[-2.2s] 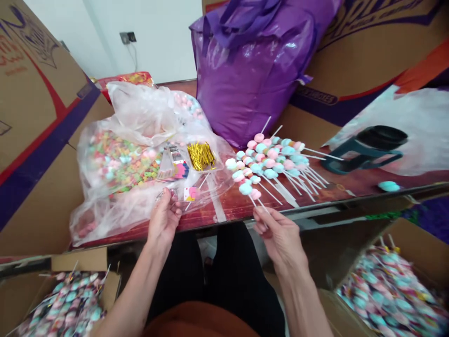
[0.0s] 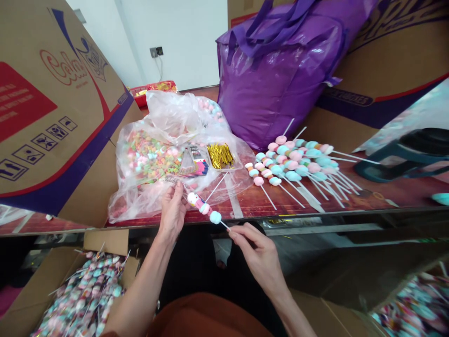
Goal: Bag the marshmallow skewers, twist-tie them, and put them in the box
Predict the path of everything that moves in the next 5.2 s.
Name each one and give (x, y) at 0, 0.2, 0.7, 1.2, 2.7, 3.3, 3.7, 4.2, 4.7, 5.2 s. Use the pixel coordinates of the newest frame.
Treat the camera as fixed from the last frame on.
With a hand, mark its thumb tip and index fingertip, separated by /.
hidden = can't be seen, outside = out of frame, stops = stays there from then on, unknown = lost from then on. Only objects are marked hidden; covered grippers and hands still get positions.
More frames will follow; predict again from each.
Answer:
clear printed candy wrapper: (182, 190) (187, 189) (191, 191) (197, 192) (203, 194) (199, 190) (201, 194) (173, 195) (182, 186) (188, 183)
pastel marshmallow skewer: (205, 209) (204, 205) (205, 203) (205, 201) (204, 196) (201, 191) (200, 193) (172, 195) (179, 185) (185, 183)
left hand: (184, 182)/(185, 184) (194, 187)/(196, 191) (192, 184)/(198, 192) (201, 189)/(208, 198) (211, 195)/(216, 199) (211, 194)/(215, 196) (216, 207)/(224, 206) (185, 209)/(195, 200) (184, 197)/(186, 206) (188, 194)/(190, 202)
right hand: (233, 232)/(228, 237) (229, 229)/(224, 234) (226, 228)/(221, 236) (216, 223)/(213, 231) (212, 215)/(212, 228) (218, 222)/(216, 228) (214, 227)/(212, 241) (187, 218)/(191, 241) (221, 158)/(220, 160) (227, 154)/(224, 157)

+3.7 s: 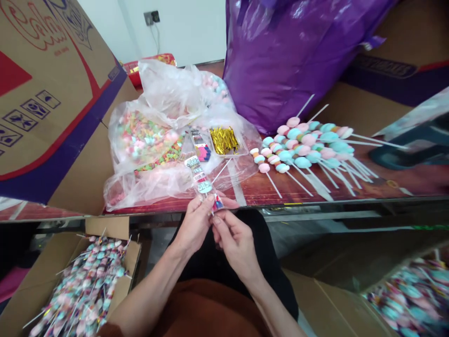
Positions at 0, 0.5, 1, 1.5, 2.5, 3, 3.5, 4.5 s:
clear printed candy wrapper: (202, 182) (171, 183) (181, 173) (187, 171) (204, 177) (209, 179) (207, 185) (231, 195)
pastel marshmallow skewer: (201, 181) (173, 185) (181, 176) (187, 173) (204, 179) (208, 181) (206, 186) (230, 196)
gold twist tie: hidden hidden hidden (228, 137) (195, 192) (201, 206) (201, 205) (228, 211)
left hand: (219, 196)/(227, 195) (184, 199)/(195, 188) (183, 185)/(185, 195) (188, 182)/(190, 190) (201, 196)/(198, 200) (199, 200)/(200, 207) (202, 199)/(203, 205) (224, 205)/(222, 216)
right hand: (215, 217)/(213, 231) (187, 208)/(191, 232) (223, 144)/(221, 145) (231, 138)/(227, 142) (201, 196)/(203, 203) (205, 201)/(206, 206) (206, 204)/(207, 213) (244, 211)/(232, 216)

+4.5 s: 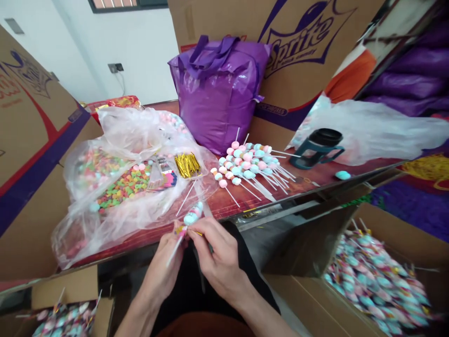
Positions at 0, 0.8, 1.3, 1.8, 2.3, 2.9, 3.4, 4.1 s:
clear printed candy wrapper: hidden (166, 170) (180, 202) (185, 216) (183, 210) (177, 199) (165, 199) (155, 204)
pastel marshmallow skewer: (229, 175) (229, 175) (229, 175) (229, 175) (229, 175) (233, 177) (213, 199) (185, 213)
left hand: (188, 226)/(190, 236) (168, 168)/(169, 170) (177, 203)/(177, 204) (178, 211)/(179, 211) (184, 206)/(179, 210) (172, 192)/(170, 200) (159, 195)/(159, 201) (152, 196)/(158, 200)

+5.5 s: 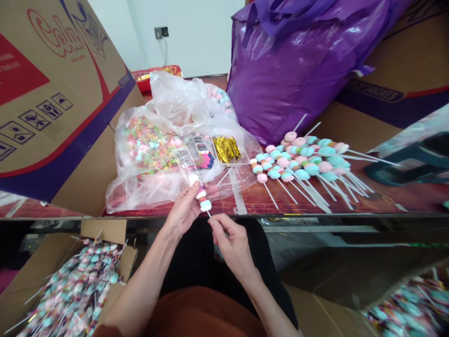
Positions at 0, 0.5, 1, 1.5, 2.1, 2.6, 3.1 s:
clear printed candy wrapper: (191, 174) (190, 177) (187, 173) (193, 175) (192, 182) (198, 184) (184, 177)
pastel marshmallow skewer: (201, 194) (202, 195) (201, 194) (200, 190) (196, 192) (198, 186) (183, 177)
left hand: (201, 180)/(207, 187) (193, 175)/(195, 177) (194, 173)/(196, 177) (203, 181)/(207, 187) (199, 183)/(205, 189) (203, 189)/(213, 199) (193, 186)/(204, 192)
right hand: (213, 220)/(210, 229) (219, 223)/(212, 225) (218, 222)/(210, 223) (209, 208)/(206, 219) (202, 208)/(200, 218) (205, 212)/(205, 224) (199, 206)/(198, 219)

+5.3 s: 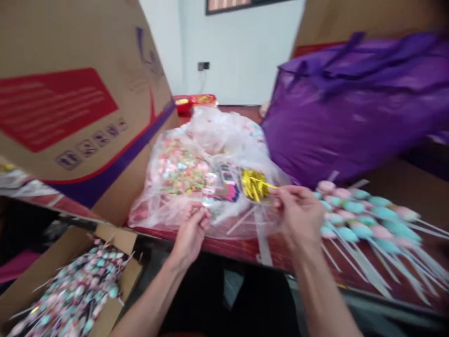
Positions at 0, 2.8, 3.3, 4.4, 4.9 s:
clear printed candy wrapper: (208, 191) (231, 220) (249, 223) (253, 247) (420, 311)
pastel marshmallow skewer: (208, 193) (230, 222) (249, 226) (254, 249) (420, 315)
gold twist tie: (270, 186) (229, 256) (245, 252) (255, 268) outside
left hand: (212, 210)/(203, 210) (229, 249)/(224, 246) (252, 256)/(240, 253) (257, 261)/(256, 277) (287, 234)/(288, 240)

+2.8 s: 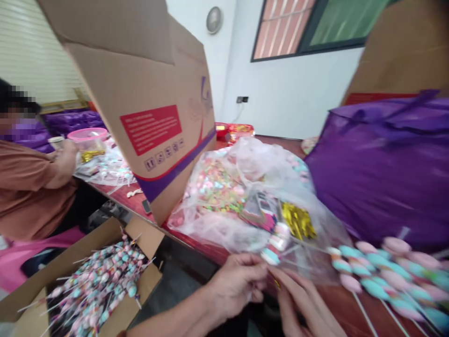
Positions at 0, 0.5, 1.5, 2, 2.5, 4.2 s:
clear printed candy wrapper: (276, 243) (298, 252) (303, 277) outside hidden hidden
pastel marshmallow skewer: (276, 245) (298, 254) (303, 279) outside hidden hidden
gold twist tie: (274, 279) (292, 280) (305, 300) outside hidden hidden
clear printed candy wrapper: hidden hidden hidden hidden (271, 209) (261, 280)
left hand: (277, 269)/(265, 269) (302, 284)/(284, 280) (308, 293)/(303, 313) (342, 278)/(343, 286) (275, 203)/(272, 206) (263, 271)/(258, 272)

